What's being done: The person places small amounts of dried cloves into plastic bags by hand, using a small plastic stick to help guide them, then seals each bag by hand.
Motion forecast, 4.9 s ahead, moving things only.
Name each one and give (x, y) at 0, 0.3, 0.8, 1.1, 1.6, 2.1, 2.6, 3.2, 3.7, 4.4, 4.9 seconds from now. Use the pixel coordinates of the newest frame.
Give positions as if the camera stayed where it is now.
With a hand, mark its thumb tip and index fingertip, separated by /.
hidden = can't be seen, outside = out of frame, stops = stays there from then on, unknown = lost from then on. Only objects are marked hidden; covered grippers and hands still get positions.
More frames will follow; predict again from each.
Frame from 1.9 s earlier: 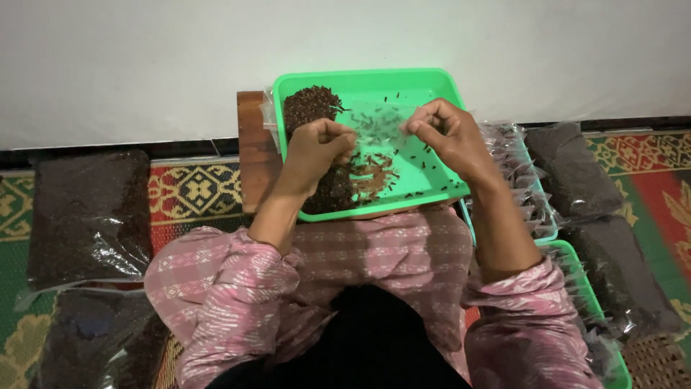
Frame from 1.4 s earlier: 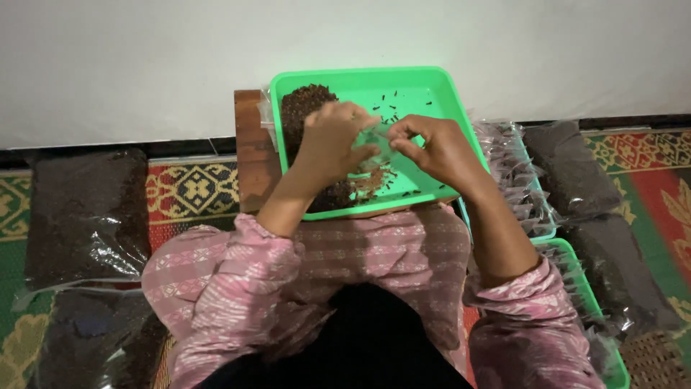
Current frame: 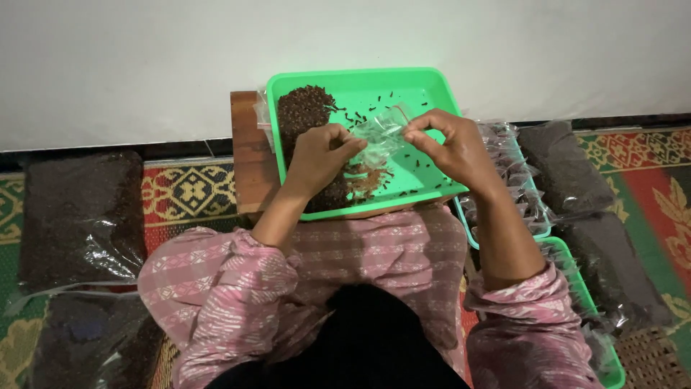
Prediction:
small clear zip bag: (381, 132) (380, 133) (377, 129) (378, 131) (381, 131) (385, 125) (368, 135) (371, 141) (361, 135) (305, 115) (307, 119)
left hand: (361, 136)/(351, 153) (367, 146)/(357, 114) (373, 126)/(362, 132) (386, 154)/(377, 120) (360, 134)/(352, 145) (361, 156)/(358, 152) (380, 151)/(362, 107) (375, 152)/(370, 120) (374, 145)/(360, 126) (324, 120)/(311, 107) (323, 129)/(309, 109)
right hand: (408, 139)/(406, 134) (405, 143)/(402, 139) (389, 143)/(386, 138) (394, 139)/(390, 133) (408, 131)/(404, 129) (414, 129)/(410, 126) (374, 140)/(377, 141) (366, 160)/(369, 138) (375, 148)/(368, 138) (353, 129)/(338, 108) (334, 208)/(322, 192)

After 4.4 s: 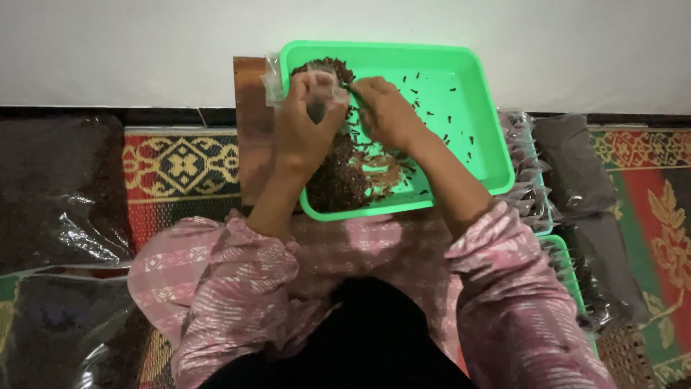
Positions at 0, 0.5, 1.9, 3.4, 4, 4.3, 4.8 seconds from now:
small clear zip bag: (321, 94) (322, 99) (330, 102) (371, 112) (368, 119) (370, 121) (357, 115)
left hand: (342, 102)/(327, 85) (339, 112)/(325, 87) (351, 115)/(337, 93) (380, 130)/(366, 104) (383, 123)/(368, 120) (381, 126)/(373, 114) (371, 113)/(363, 105)
right hand: (365, 112)/(350, 86) (345, 201)/(332, 182) (364, 178)/(349, 139) (398, 101)/(386, 93) (391, 126)/(386, 119) (392, 124)/(385, 103) (398, 186)/(389, 156)

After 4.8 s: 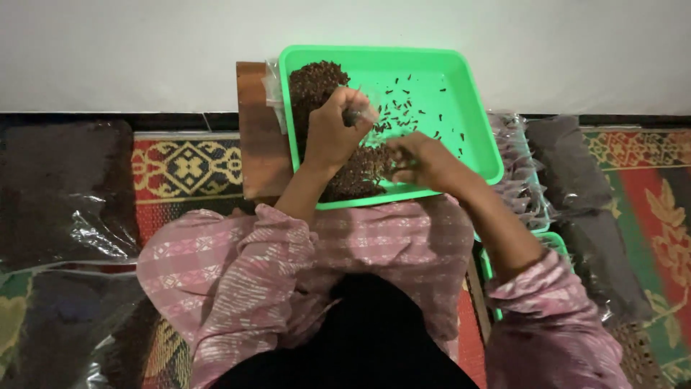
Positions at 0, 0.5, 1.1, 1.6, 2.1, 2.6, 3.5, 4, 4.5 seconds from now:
small clear zip bag: (357, 112) (354, 114) (363, 116) (364, 113) (361, 112) (371, 104) (372, 105) (367, 112) (353, 108)
left hand: (370, 110)/(363, 103) (373, 118)/(356, 106) (377, 122)/(358, 114) (379, 124)/(355, 108) (377, 128)/(359, 108) (384, 133)/(373, 110) (390, 119)/(368, 81) (373, 122)/(364, 89) (369, 117)/(354, 83)
right hand: (397, 182)/(388, 153) (358, 179)/(352, 156) (399, 110)/(395, 92) (378, 119)/(366, 94) (377, 119)/(385, 123) (402, 104)/(406, 99) (404, 110)/(402, 107) (390, 133)/(387, 100) (372, 178)/(365, 160)

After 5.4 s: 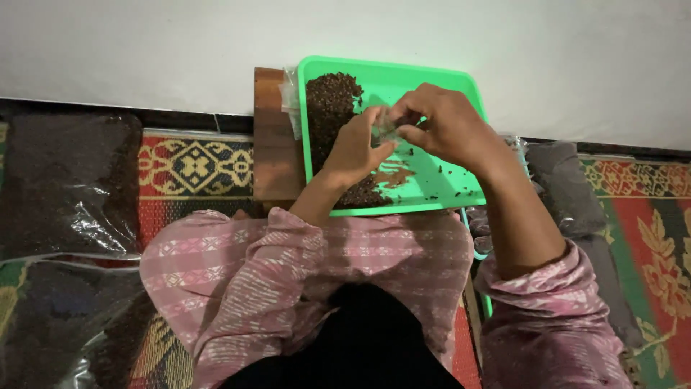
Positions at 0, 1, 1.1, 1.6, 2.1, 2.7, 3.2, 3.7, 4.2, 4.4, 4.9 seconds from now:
small clear zip bag: (382, 128) (369, 117) (369, 119) (372, 122) (382, 129) (377, 130) (375, 128) (379, 126) (379, 128) (373, 121) (370, 120)
left hand: (391, 143)/(386, 113) (382, 127)/(375, 97) (382, 127)/(374, 98) (387, 131)/(378, 103) (392, 147)/(387, 119) (390, 140)/(384, 111) (387, 141)/(383, 113) (391, 142)/(386, 117) (391, 139)/(387, 114) (381, 130)/(378, 107) (381, 124)/(376, 102)
right hand: (403, 130)/(397, 116) (417, 198)/(402, 161) (411, 200)/(395, 164) (380, 188)/(382, 183) (404, 134)/(397, 115) (397, 195)/(388, 170) (387, 188)/(387, 179) (400, 127)/(393, 108) (428, 127)/(423, 108) (383, 132)/(376, 129) (406, 195)/(388, 160)

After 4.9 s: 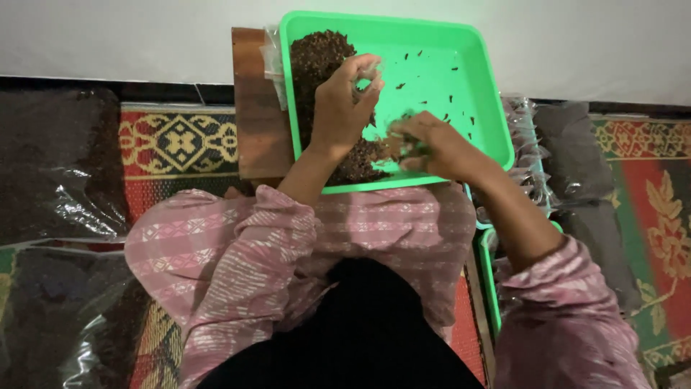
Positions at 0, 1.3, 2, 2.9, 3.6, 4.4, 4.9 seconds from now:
small clear zip bag: (366, 81) (380, 95) (365, 56) (391, 91) (394, 102) (383, 104) (384, 105)
left hand: (378, 85)/(373, 60) (395, 111)/(388, 62) (377, 80)/(366, 45) (398, 109)/(393, 87) (399, 132)/(394, 96) (392, 122)/(386, 110) (391, 122)/(385, 113)
right hand: (407, 165)/(388, 126) (386, 107)/(388, 105) (397, 126)/(389, 120) (411, 146)/(404, 114) (424, 103)/(430, 97) (401, 172)/(400, 123) (431, 124)/(428, 114)

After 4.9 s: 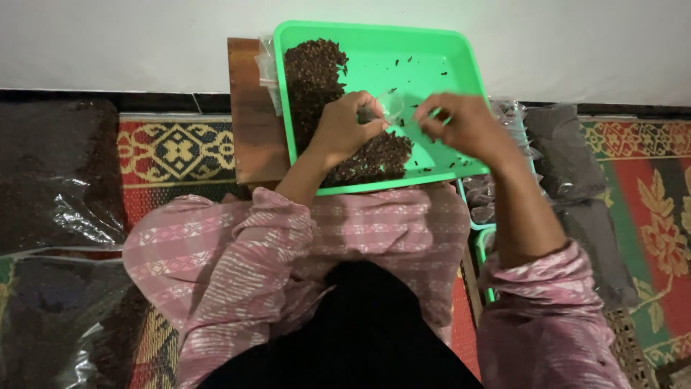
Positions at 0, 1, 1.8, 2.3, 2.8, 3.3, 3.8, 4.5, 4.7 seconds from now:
left hand: (385, 127)/(379, 118) (389, 130)/(373, 119) (384, 130)/(377, 115) (389, 124)/(380, 118) (388, 125)/(378, 118) (383, 128)/(380, 102) (384, 126)/(381, 103) (385, 119)/(382, 95) (386, 115)/(378, 89)
right hand: (424, 128)/(420, 118) (396, 171)/(384, 134) (403, 106)/(389, 84) (414, 172)/(407, 132) (417, 151)/(414, 138) (401, 114)/(389, 94) (470, 128)/(462, 109) (405, 84)/(419, 54) (395, 78)/(407, 56)

